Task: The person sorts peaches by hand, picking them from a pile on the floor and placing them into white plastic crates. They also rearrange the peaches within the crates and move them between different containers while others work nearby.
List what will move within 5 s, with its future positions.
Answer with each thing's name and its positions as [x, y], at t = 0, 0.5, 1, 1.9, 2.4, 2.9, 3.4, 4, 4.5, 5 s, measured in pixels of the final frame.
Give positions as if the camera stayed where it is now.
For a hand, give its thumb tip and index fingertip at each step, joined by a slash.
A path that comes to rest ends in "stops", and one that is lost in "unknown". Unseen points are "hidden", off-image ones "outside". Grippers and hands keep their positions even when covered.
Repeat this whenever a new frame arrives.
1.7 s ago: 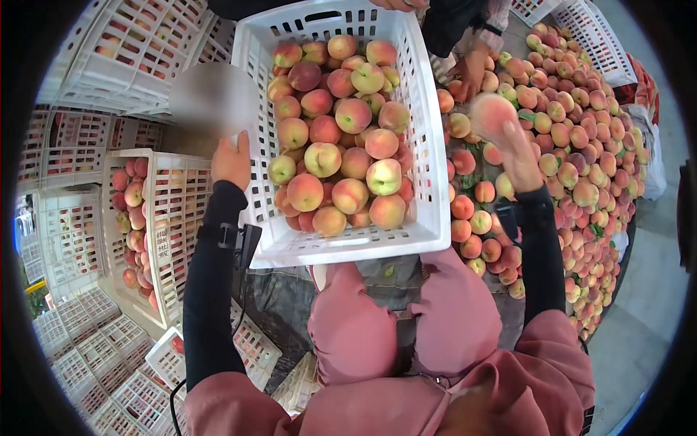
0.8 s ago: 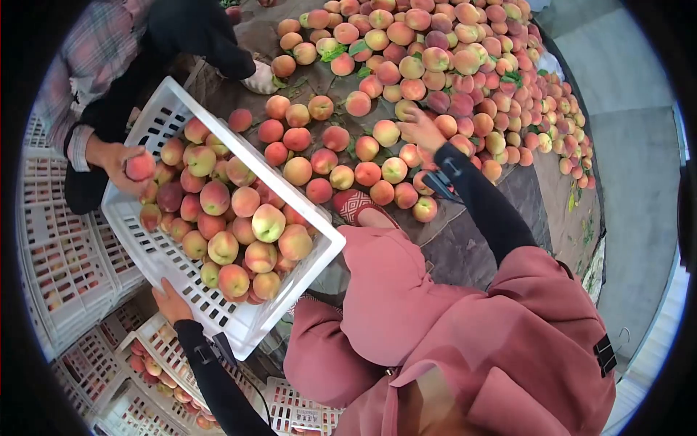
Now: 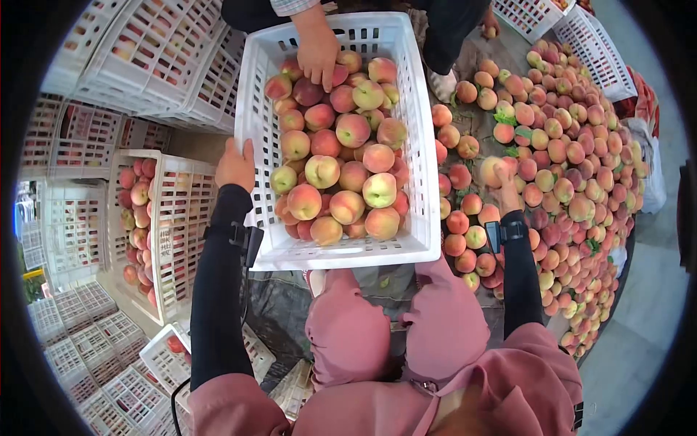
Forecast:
red-yellow peach: [493, 171] [323, 108] stops
orange peach: [304, 202] [304, 202] [281, 219] [291, 230] stops
bunch of green leaves: hidden hidden hidden hidden [430, 211] [473, 328] hidden hidden hidden hidden
pink-orange peach: hidden hidden hidden hidden hidden hidden [471, 202] [425, 142] [335, 154] [336, 154]
left hand: [248, 140]/[237, 146] [250, 139]/[237, 141] [251, 137]/[239, 142] [249, 138]/[237, 138] [243, 137]/[223, 136] [243, 136]/[224, 136] [248, 138]/[234, 143] [250, 138]/[236, 142] stops
right hand: [494, 168]/[495, 163] [323, 129]/[311, 103] [275, 231]/[263, 221] [394, 159]/[381, 143] [437, 237]/[442, 220] [478, 346]/[477, 333] [467, 205]/[471, 190] [422, 139]/[417, 121] [331, 156]/[327, 140] [292, 117]/[293, 108]

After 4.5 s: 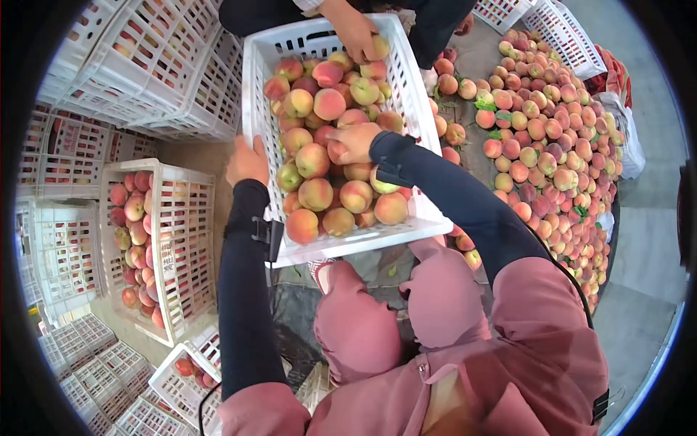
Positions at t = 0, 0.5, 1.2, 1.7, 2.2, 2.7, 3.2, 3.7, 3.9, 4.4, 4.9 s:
pink-orange peach: [340, 147] [341, 147] [343, 148] [343, 148] [302, 139] [272, 409] hidden hidden hidden hidden hidden
pale pink peach: hidden hidden [379, 149] [377, 148] [363, 132] hidden hidden hidden hidden hidden hidden
large pink peach: hidden hidden hidden hidden hidden hidden hidden hidden hidden [447, 158] [471, 129]
left hand: [259, 136]/[244, 141] [259, 137]/[245, 144] [258, 135]/[244, 144] [258, 135]/[244, 141] [288, 172]/[263, 147] [278, 424]/[266, 405] [277, 342]/[265, 318] [395, 187]/[401, 160] [385, 186]/[408, 169] [261, 151]/[250, 120] [258, 147]/[241, 121]
right hand: [338, 148]/[332, 134] [298, 113]/[296, 106] [375, 149]/[365, 134] [376, 152]/[375, 141] [361, 134]/[351, 116] [406, 325]/[365, 270] [506, 246]/[501, 230] [473, 271]/[473, 261] [468, 266]/[468, 256] [451, 166]/[459, 149] [480, 131]/[477, 117]

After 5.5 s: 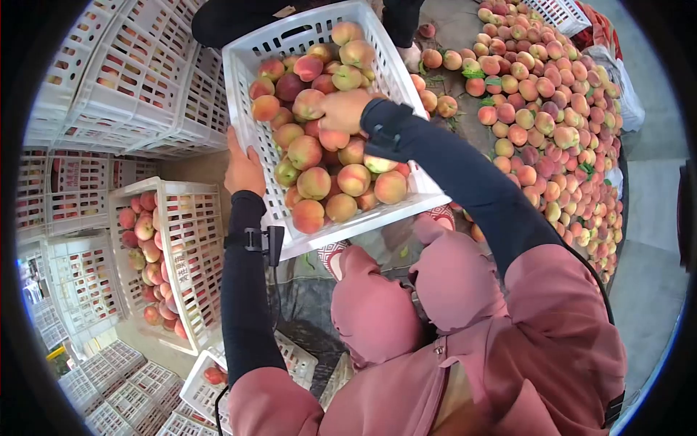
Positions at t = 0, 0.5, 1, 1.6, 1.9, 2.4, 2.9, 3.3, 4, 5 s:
large pink peach: [334, 133] [375, 123] stops
orange-red peach: hidden hidden hidden hidden hidden hidden hidden [479, 166] [318, 181] [288, 192]
left hand: [251, 148]/[229, 128] [259, 143]/[244, 119] [305, 157]/[300, 136] [313, 133]/[309, 104] [314, 129]/[312, 102] [350, 117]/[340, 97] [343, 125]/[337, 107] [327, 129]/[317, 107] [262, 171]/[258, 145] [296, 190]/[288, 163]
right hand: [327, 123]/[320, 117] [316, 159]/[311, 137] [305, 104]/[301, 90] [427, 93]/[417, 78] [494, 200]/[491, 188] [483, 235]/[482, 224] [487, 188]/[493, 173] [474, 169]/[481, 153] [328, 196]/[307, 166] [485, 201]/[487, 182]

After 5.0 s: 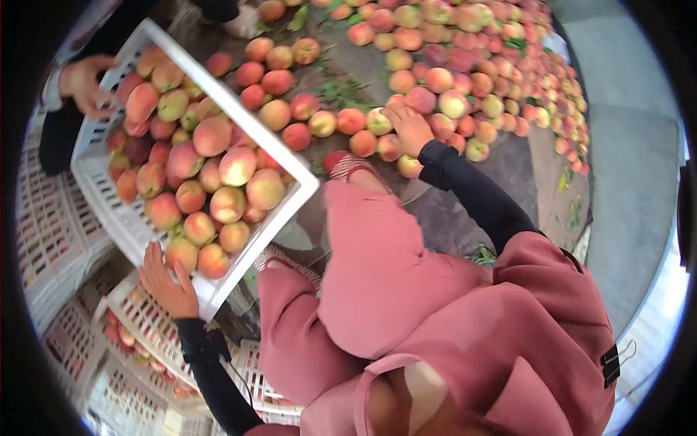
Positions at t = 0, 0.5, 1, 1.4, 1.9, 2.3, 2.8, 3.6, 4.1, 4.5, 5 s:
yellow-orange peach: [380, 121] [358, 89] [198, 284] [194, 284] [206, 261] [217, 242] [211, 237] [209, 238] [218, 252] hidden hidden
green leafy sprig: hidden hidden [198, 174] [198, 174] [198, 174] [197, 175] [162, 289] hidden hidden hidden hidden
red and yellow peach: hidden hidden hidden hidden [384, 154] [387, 140] [333, 112] hidden hidden hidden hidden
red and cream peach: hidden hidden hidden hidden hidden hidden hidden [377, 126] [234, 222] [232, 226] [235, 233]
left hand: [177, 260]/[155, 243] [145, 283]/[133, 265] unknown
right hand: [394, 135]/[386, 113] [357, 84]/[348, 78] [209, 288]/[188, 268] [204, 265]/[181, 246] [395, 125]/[388, 113] [385, 150]/[383, 126] [363, 120]/[360, 104] [372, 140]/[369, 115] [237, 244]/[208, 212] [241, 231]/[230, 209] [435, 142]/[436, 126]

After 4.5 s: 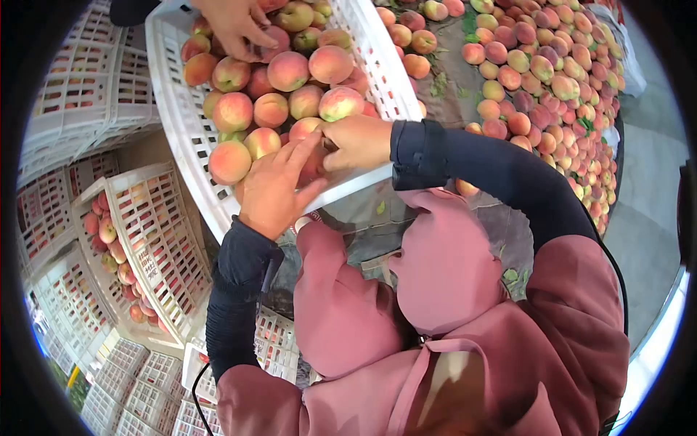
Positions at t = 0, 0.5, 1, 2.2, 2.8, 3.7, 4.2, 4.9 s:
dusky pink peach: hidden hidden [493, 121] [355, 146] stops
pale yellow blushed peach: hidden hidden hidden [432, 133] [421, 87] [368, 102] stops
orange blushed peach: hidden hidden hidden hidden hidden [533, 140] [506, 87] [325, 112]
left hand: [316, 184]/[312, 143] [325, 177]/[325, 145] [318, 176]/[318, 144] [319, 173]/[323, 142] [313, 176]/[313, 146] [316, 173]/[320, 145] [312, 174]/[315, 147] [338, 147]/[314, 92]
right hand: [329, 166]/[320, 140] [505, 173]/[508, 160] [489, 123]/[492, 108] [440, 144]/[446, 121] [431, 106]/[419, 59] [531, 137]/[532, 130] [502, 96]/[502, 77] [364, 95]/[329, 78]

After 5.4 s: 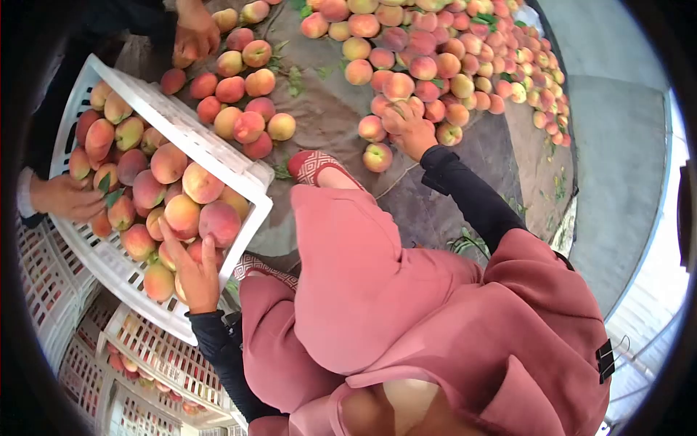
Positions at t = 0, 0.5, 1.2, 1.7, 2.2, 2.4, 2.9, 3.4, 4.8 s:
orange blushed peach: [182, 215] [183, 213] [172, 246] [170, 249] [172, 247] [173, 244] [171, 246] [171, 246] hidden
large orange-pink peach: [397, 116] [177, 154] [179, 216] stops
yellow-pink peach: hidden hidden hidden [380, 101] [347, 76] [261, 59] [135, 264] [126, 263] [136, 239]
left hand: [209, 238]/[163, 220] [211, 240]/[158, 231] [182, 263]/[148, 248] [184, 259]/[152, 242] [185, 264]/[147, 250] [185, 265]/[146, 253] [181, 293]/[154, 284] [165, 263]/[137, 246] [187, 254]/[159, 225]
right hand: [394, 134]/[390, 112] [152, 198]/[137, 158] [141, 203]/[134, 201] [374, 108]/[373, 88] [340, 78]/[342, 58] [255, 70]/[259, 46] [136, 271]/[122, 251] [135, 194]/[130, 186] [374, 68]/[375, 64]

